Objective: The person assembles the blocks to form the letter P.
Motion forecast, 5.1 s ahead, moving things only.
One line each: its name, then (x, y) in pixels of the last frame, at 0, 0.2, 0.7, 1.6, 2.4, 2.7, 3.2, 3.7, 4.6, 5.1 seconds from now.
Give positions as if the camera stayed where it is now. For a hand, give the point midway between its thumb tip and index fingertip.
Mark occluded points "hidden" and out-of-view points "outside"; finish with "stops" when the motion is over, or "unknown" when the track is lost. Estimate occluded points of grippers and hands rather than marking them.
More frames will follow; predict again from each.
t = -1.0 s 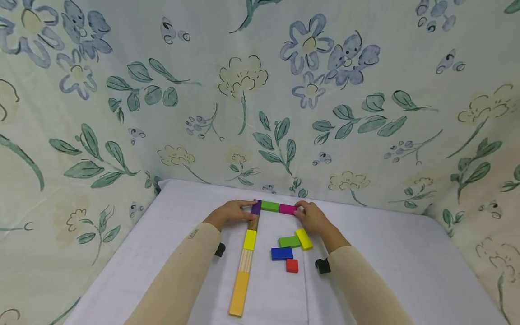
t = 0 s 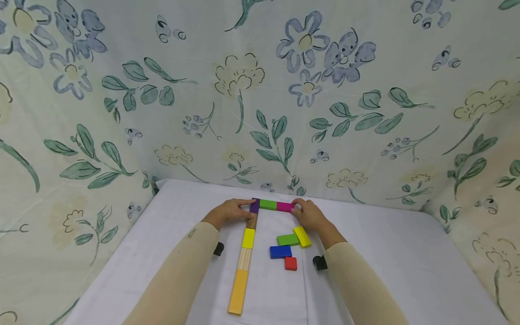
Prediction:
yellow rectangular block: (302, 237) (302, 237) (302, 237) (302, 237) (302, 237) (302, 236) (303, 237) (304, 225) (299, 219) (299, 220)
right hand: (296, 209) (296, 209) (295, 209) (303, 209) (308, 238) (308, 239) (308, 239) (310, 228) (305, 222) (304, 222)

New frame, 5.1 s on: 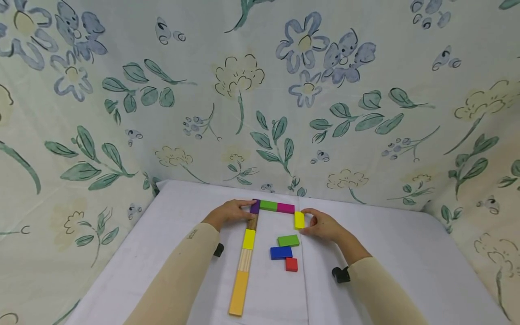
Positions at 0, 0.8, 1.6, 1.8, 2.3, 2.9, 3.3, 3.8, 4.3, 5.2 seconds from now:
green rectangular block: (288, 240) (288, 240) (288, 240) (288, 240) (288, 240) (277, 237) (267, 236) stops
right hand: (305, 223) (305, 223) (306, 222) (307, 223) (300, 243) (290, 241) (278, 239) (275, 242) (273, 242) (292, 253)

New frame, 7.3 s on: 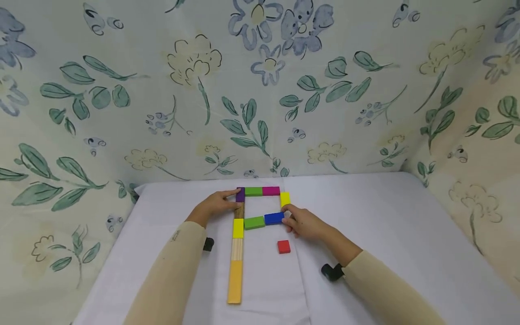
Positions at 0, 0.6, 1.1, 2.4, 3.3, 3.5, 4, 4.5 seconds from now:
right hand: (285, 220) (284, 223) (284, 224) (285, 224) (292, 221) (294, 219) (293, 221) (288, 250)

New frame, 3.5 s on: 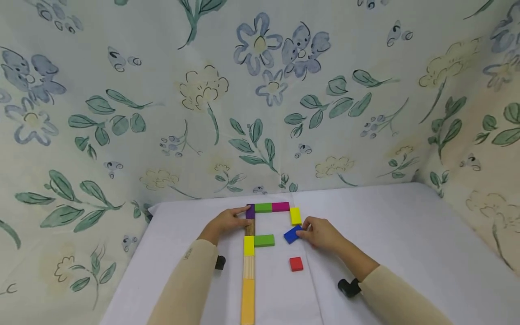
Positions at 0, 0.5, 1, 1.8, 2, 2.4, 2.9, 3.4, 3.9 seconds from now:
small red square block: (297, 264) (297, 264) (296, 264) (280, 237) stops
right hand: (305, 235) (303, 237) (300, 267) (285, 241) (284, 241) (284, 243) (292, 234) (301, 238) (299, 238)

